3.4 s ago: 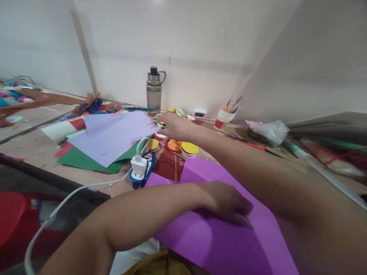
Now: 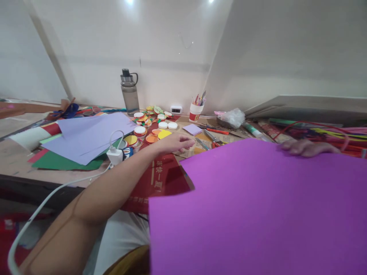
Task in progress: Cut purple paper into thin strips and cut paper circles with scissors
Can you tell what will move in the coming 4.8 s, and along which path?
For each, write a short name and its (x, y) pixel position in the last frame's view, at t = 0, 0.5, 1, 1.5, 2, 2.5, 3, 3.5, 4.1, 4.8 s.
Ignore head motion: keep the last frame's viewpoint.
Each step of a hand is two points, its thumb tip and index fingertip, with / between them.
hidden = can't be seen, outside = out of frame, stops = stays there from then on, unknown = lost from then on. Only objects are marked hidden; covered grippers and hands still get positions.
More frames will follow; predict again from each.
magenta-purple paper sheet: hidden (272, 180) (217, 121) (207, 101) (187, 120) (174, 109) (171, 104) (175, 107) (175, 112) (184, 118)
left hand: (196, 145)/(195, 146) (201, 142)/(201, 140) (182, 123)/(179, 118) (169, 112)/(180, 118) (190, 140)/(190, 138) (182, 132)/(182, 131) (182, 127)/(184, 131) (177, 125)/(182, 129) (189, 138)/(189, 132) (186, 128)/(187, 129)

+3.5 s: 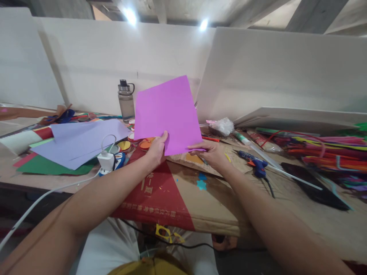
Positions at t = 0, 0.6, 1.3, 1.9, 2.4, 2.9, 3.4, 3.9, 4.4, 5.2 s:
magenta-purple paper sheet: (167, 115) (167, 119) (176, 125) (178, 125) (178, 125) (180, 125) (180, 125) (181, 124) (184, 125) (180, 124)
left hand: (169, 131)/(174, 135) (180, 144)/(181, 138) (178, 134)/(179, 135) (184, 142)/(181, 144) (181, 144)/(179, 145) (181, 144)/(177, 145) (180, 144)/(175, 145) (181, 144)/(172, 139) (182, 143)/(184, 144) (179, 139)/(178, 140)
right hand: (190, 152)/(189, 149) (191, 149)/(192, 146) (196, 142)/(200, 143) (192, 143)/(196, 145) (190, 144)/(196, 146) (191, 143)/(198, 145) (191, 143)/(200, 145) (192, 143)/(200, 144) (192, 142)/(202, 144) (200, 170)/(203, 175)

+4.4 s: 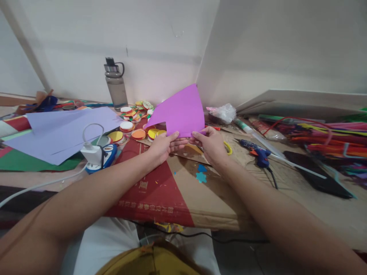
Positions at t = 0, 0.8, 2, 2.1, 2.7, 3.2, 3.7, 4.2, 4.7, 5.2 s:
small blue paper cutout: (202, 168) (202, 168) (200, 169) (200, 169) (202, 169) (200, 168) (201, 190) (199, 179) hidden hidden
left hand: (179, 133)/(181, 134) (176, 128)/(175, 130) (177, 129)/(177, 130) (177, 129)/(178, 131) (178, 134)/(179, 135) (178, 134)/(180, 136) (178, 134)/(180, 136) (179, 134)/(180, 136) (176, 129)/(177, 130) (179, 132)/(182, 133)
right hand: (191, 131)/(201, 133) (199, 161)/(202, 166) (206, 171)/(201, 169) (205, 171)/(200, 168) (205, 166)/(206, 168) (206, 168)/(201, 168) (195, 189)/(195, 190) (203, 176)/(200, 179) (192, 142)/(200, 147) (189, 135)/(191, 135)

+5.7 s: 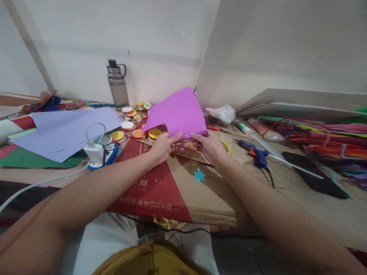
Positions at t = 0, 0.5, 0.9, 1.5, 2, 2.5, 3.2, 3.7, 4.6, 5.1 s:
left hand: (182, 134)/(185, 136) (181, 134)/(183, 134) (184, 136)/(183, 134) (182, 134)/(181, 132) (183, 134)/(181, 131) (179, 133)/(181, 135) (184, 138)/(187, 138) (186, 140)/(188, 139) (182, 140)/(187, 143) (181, 138)/(182, 141)
right hand: (189, 134)/(194, 136) (191, 131)/(194, 135) (189, 134)/(192, 136) (189, 130)/(193, 135) (193, 130)/(195, 136) (196, 128)/(199, 134) (189, 134)/(192, 139) (186, 134)/(191, 142) unknown

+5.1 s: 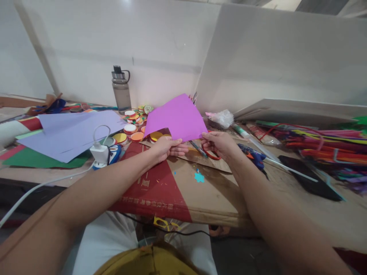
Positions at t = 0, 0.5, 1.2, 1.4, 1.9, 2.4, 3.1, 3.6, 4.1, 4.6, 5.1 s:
magenta-purple paper sheet: (177, 118) (177, 119) (175, 118) (170, 121) (202, 129) (207, 107) (194, 115) (193, 109) (188, 105) (173, 100) (164, 103)
red and yellow scissors: hidden hidden hidden hidden hidden (211, 150) (206, 146) (208, 144) (203, 148) stops
left hand: (182, 141)/(183, 143) (184, 142)/(187, 144) (178, 132)/(178, 131) (179, 133)/(179, 125) (195, 155)/(196, 156) (183, 134)/(180, 134) (178, 135)/(174, 132) (175, 128)/(172, 125) (169, 122)/(164, 121) (169, 116)/(163, 112) (162, 113)/(157, 113)

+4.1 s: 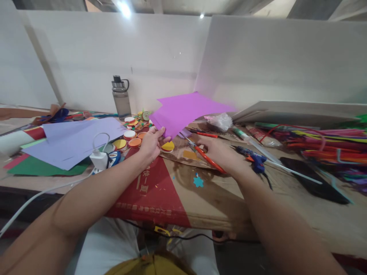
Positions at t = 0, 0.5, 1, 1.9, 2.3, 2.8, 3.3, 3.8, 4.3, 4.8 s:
magenta-purple paper sheet: (185, 111) (169, 107) (161, 110) (166, 111) stops
left hand: (167, 127)/(162, 127) (166, 122)/(161, 119) (160, 119)/(155, 120) (167, 120)/(161, 120) (170, 120)/(165, 120) (171, 123)/(166, 119) (172, 125)/(167, 119) (172, 125)/(167, 122) stops

